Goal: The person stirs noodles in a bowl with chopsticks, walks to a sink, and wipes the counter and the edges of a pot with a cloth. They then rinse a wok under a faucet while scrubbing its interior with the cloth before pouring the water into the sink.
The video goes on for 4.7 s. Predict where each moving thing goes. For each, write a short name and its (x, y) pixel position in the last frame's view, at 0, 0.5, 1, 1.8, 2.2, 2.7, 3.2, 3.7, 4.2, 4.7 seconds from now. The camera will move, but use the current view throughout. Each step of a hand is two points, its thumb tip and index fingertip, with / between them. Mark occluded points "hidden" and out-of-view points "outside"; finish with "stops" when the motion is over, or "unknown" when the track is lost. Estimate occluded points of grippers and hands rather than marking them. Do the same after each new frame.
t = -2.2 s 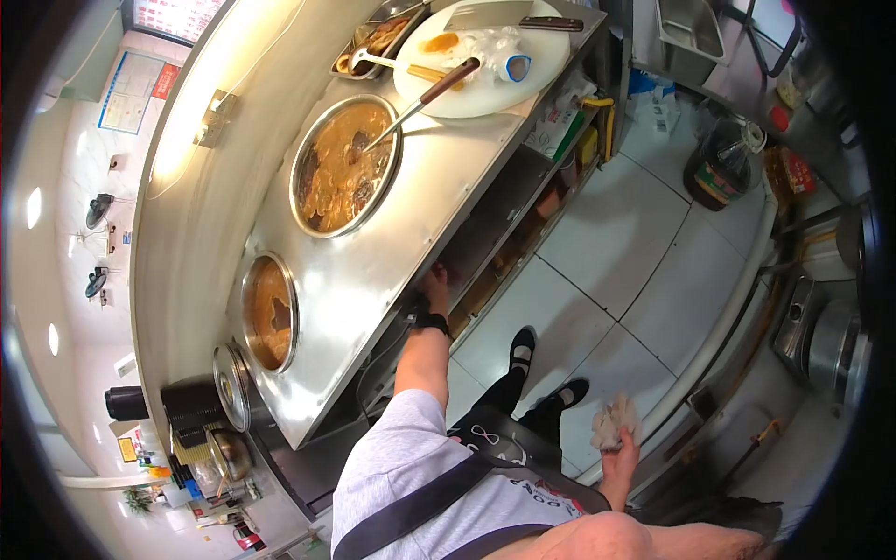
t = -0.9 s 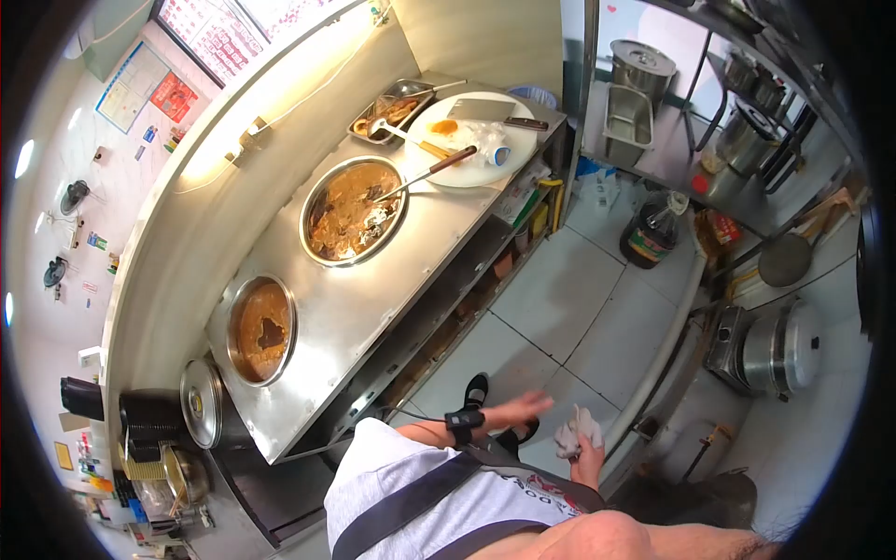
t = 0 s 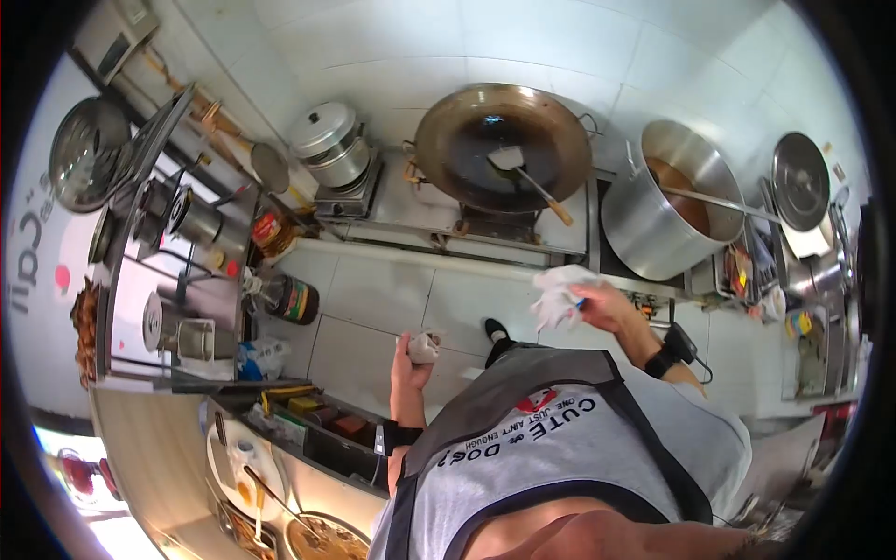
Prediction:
large steel wok: (503, 147) (503, 147) (503, 147) (501, 149) (508, 141) (557, 107) (671, 196) (769, 372) (814, 376) (834, 348)
metal spatula with wooden handle: (529, 181) (529, 181) (529, 181) (526, 185) (534, 183) (555, 156) (626, 261) (720, 400) (781, 396) (811, 364)
white work glove with blue cuff: (563, 295) (636, 151) (586, 118) (591, 130) (597, 120) (671, 125) (804, 281) (805, 451) hidden hidden
stained off-white work glove: (423, 347) (388, 267) (391, 221) (401, 160) (409, 155) (435, 69) (491, 50) (732, 219) (814, 268) (827, 268)
left hand: (405, 336)/(419, 332) (401, 264)/(398, 272) (391, 214)/(393, 213) (403, 153)/(405, 159) (411, 152)/(407, 155) (435, 56)/(437, 60) (504, 23)/(514, 33) (747, 211)/(742, 216) (824, 267)/(820, 267) (836, 265)/(832, 262)
right hand: (575, 288)/(561, 279) (646, 142)/(638, 141) (580, 119)/(587, 113) (588, 120)/(594, 128) (597, 114)/(604, 123) (676, 110)/(679, 127) (814, 278)/(805, 295) (812, 451)/(801, 459) unknown

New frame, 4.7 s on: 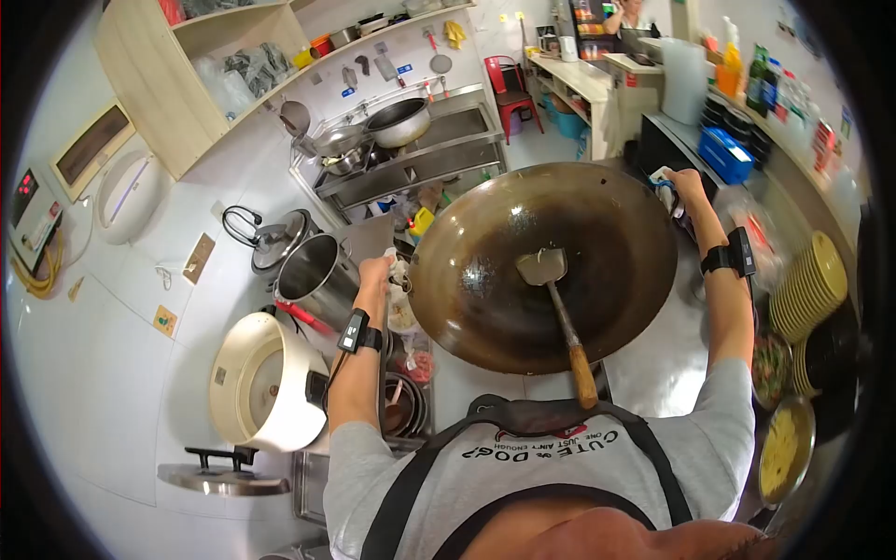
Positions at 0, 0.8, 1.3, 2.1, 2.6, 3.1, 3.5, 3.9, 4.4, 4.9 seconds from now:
large steel wok: (543, 267) (485, 142) (476, 123) (471, 124) (454, 125) (444, 125) (461, 115) stops
metal spatula with wooden handle: (563, 318) (474, 171) (453, 148) (446, 148) (443, 141) (438, 137) stops
white work glove with blue cuff: (665, 185) (539, 85) (508, 68) (483, 70) (466, 72) (446, 74) (426, 78) (394, 142) (382, 156) (388, 143)
stained off-white work glove: (399, 283) (400, 155) (411, 144) (420, 156) (414, 154) (407, 152) (400, 150) (384, 162) (374, 156) (386, 143)
left hand: (393, 255)/(390, 260) (399, 145)/(397, 149) (407, 138)/(406, 143) (416, 151)/(415, 155) (408, 145)/(410, 147) (401, 154)/(404, 155) (391, 149)/(393, 151) (382, 163)/(381, 161) (377, 155)/(373, 156) (393, 147)/(387, 142)
right hand: (665, 171)/(667, 184) (539, 78)/(543, 84) (507, 63)/(513, 67) (481, 66)/(486, 70) (477, 68)/(480, 73) (462, 61)/(462, 62) (426, 71)/(423, 71) (398, 137)/(394, 139) (402, 139)/(398, 142) (447, 129)/(447, 134)

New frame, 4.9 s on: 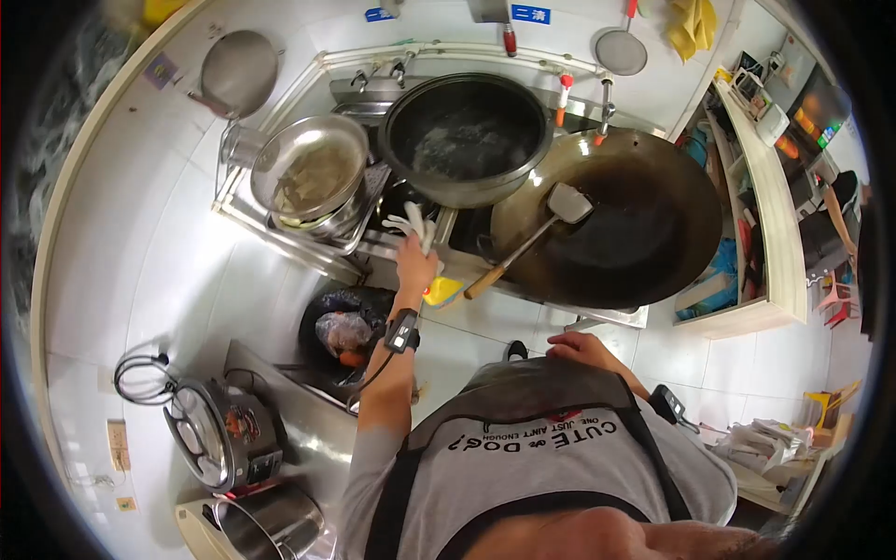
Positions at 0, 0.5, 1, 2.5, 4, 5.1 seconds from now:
metal spatula with wooden handle: (528, 242) (528, 242) (528, 242) (510, 233) (535, 220) (571, 212)
white work glove with blue cuff: (417, 231) (442, 233) (431, 223) (431, 223) (431, 223) (442, 240)
stained off-white work glove: (412, 234) (435, 235) (421, 229) (421, 229) (421, 229) (442, 242)
left hand: (424, 251)/(414, 228) (448, 264)/(446, 244) (462, 267)/(454, 255) (468, 236)/(486, 250) (516, 241)/(521, 254) (436, 239)/(435, 238)
right hand: (558, 349)/(553, 340) (693, 245)/(683, 224) (599, 110)/(621, 109) (610, 114)/(612, 118) (596, 110)/(607, 125) (603, 249)/(609, 247)

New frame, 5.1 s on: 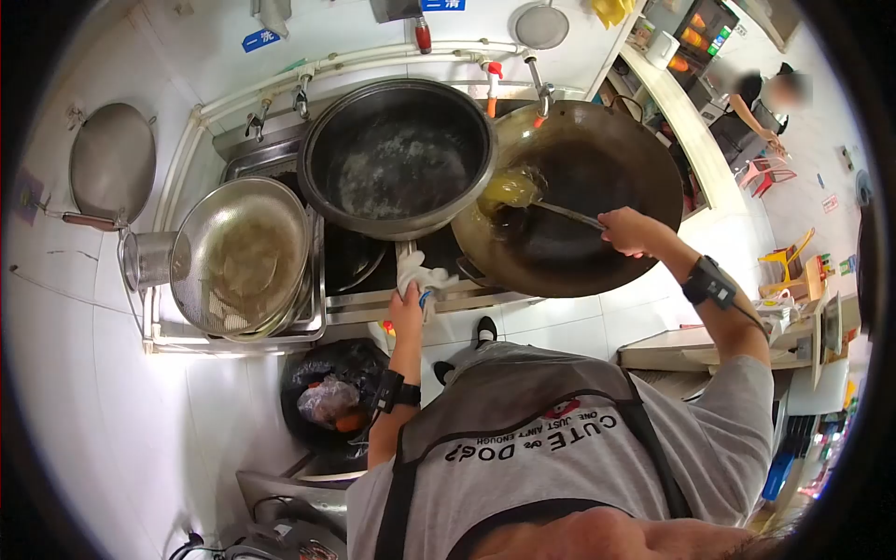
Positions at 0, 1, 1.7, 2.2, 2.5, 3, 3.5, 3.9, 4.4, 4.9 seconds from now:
metal spatula with wooden handle: (563, 211) (652, 151) (655, 201) (700, 191) (695, 172) (658, 152) (446, 186) (416, 195) stops
white work glove with blue cuff: (421, 281) (469, 280) (472, 270) (518, 302) (516, 302) (515, 304) (518, 309) (505, 318) (599, 185) (604, 96)
stained off-white work glove: (426, 284) (474, 286) (479, 276) (525, 313) (522, 311) (520, 314) (521, 319) (507, 329) (501, 313) (518, 309)
left hand: (415, 283)/(410, 280) (459, 261)/(467, 267) (461, 256)/(465, 266) (492, 281)/(505, 283) (495, 280)/(508, 278) (492, 275)/(511, 280) (497, 275)/(522, 280) (477, 292)/(498, 295) (476, 312)/(479, 301) (496, 301)/(500, 295)
right hand: (610, 241)/(611, 235) (687, 181)/(686, 180) (703, 201)/(693, 190) (750, 201)/(739, 189) (753, 193)/(740, 181) (757, 226)/(740, 197) (501, 219)/(506, 218) (509, 284)/(506, 266) (583, 171)/(574, 160) (598, 98)/(599, 93)

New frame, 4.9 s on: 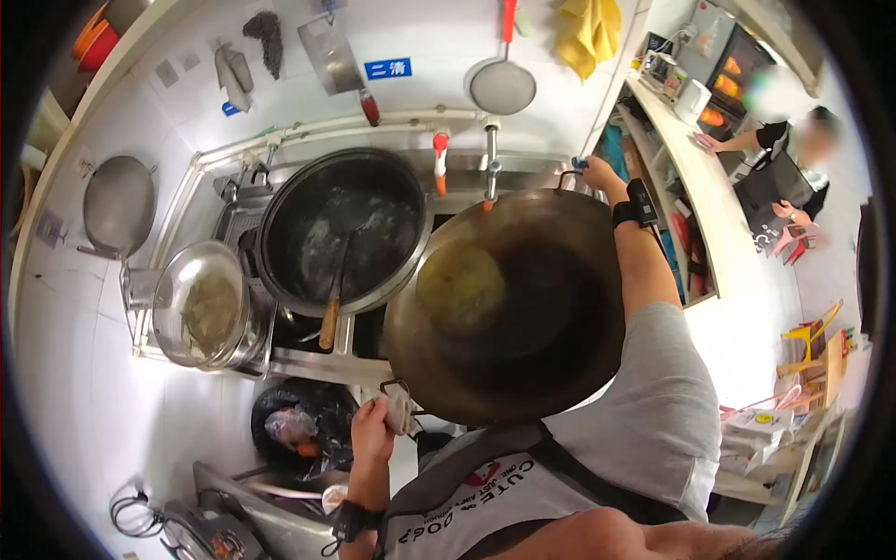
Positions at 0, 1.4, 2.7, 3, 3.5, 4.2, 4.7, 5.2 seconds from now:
large steel wok: (507, 307) (550, 317) (528, 293) stops
metal spatula with wooden handle: (340, 276) (340, 276) (340, 276) (340, 276) (340, 276) (276, 276) (313, 288) (313, 288)
white work glove with blue cuff: (581, 169) (647, 83) (496, 208) (429, 245) (359, 241) (474, 210) (487, 185) (436, 198)
stained off-white work glove: (398, 412) (410, 387) (332, 358) (340, 372) (327, 364) stops
chrome faucet with orange tip: (493, 167) (493, 167) (493, 167) (463, 161) (407, 174) (470, 156) (486, 164) (495, 167)
left hand: (379, 398)/(389, 392) (422, 381)/(428, 381) (346, 365)/(339, 363) (342, 368)/(336, 365) (300, 336)/(313, 336) (222, 325)/(257, 314) (348, 383)/(344, 360) (313, 340)/(308, 334)
right hand: (578, 169)/(582, 162) (643, 76)/(651, 93) (484, 159)/(492, 155) (391, 197)/(427, 210) (344, 200)/(364, 200) (458, 169)/(475, 173) (464, 155)/(476, 147) (413, 176)/(429, 171)

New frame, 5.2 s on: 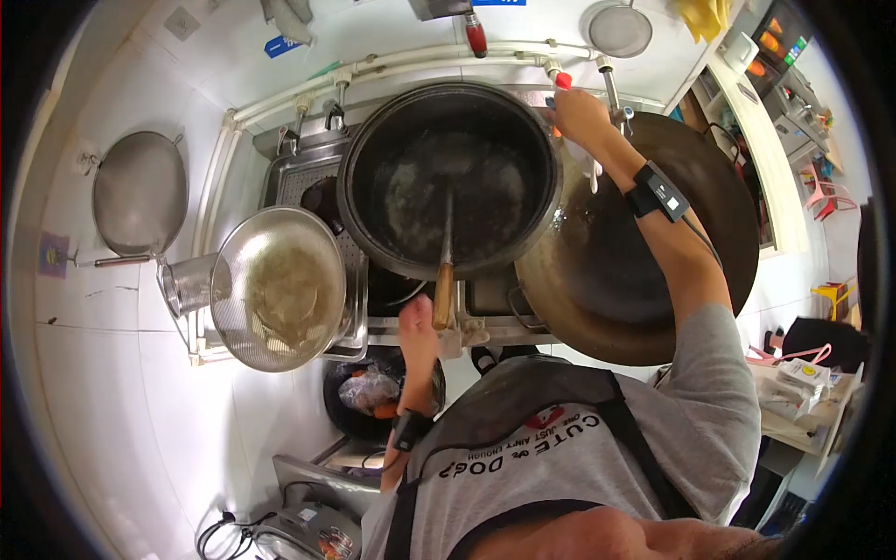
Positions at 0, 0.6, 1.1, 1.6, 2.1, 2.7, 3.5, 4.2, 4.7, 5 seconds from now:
metal spatula with wooden handle: (447, 249) (448, 253) (508, 253) (569, 257) (558, 250) (509, 243) (459, 278) (459, 278) (459, 278) hidden
white work glove with blue cuff: (577, 143) (575, 217) (584, 253) (573, 283) (565, 266) (563, 236) (575, 257) (476, 451) (415, 497) (409, 480)
stained off-white work glove: (462, 336) (462, 336) (462, 336) (462, 336) (462, 336) (462, 336) (462, 336) (462, 336) (448, 373) (461, 373)
large black inner cooker pot: (449, 181) (452, 192) (463, 200) (477, 194) (451, 195) (452, 190) (450, 206) stops
left hand: (430, 306)/(419, 300) (396, 264)/(394, 257) (407, 244)/(404, 241) (454, 191)/(442, 195) (386, 231)/(386, 226) (368, 240)/(369, 237) (436, 432)/(444, 429) (457, 440)/(466, 423) (419, 499)/(411, 491) (415, 480)/(400, 479)
right hand: (551, 117)/(565, 112) (562, 186)/(574, 190) (574, 220)/(578, 228) (564, 249)/(565, 263) (558, 230)/(564, 238) (553, 204)/(564, 214) (553, 219)/(564, 206) (463, 460)/(454, 441) (456, 368)/(443, 356) (452, 372)/(463, 365)

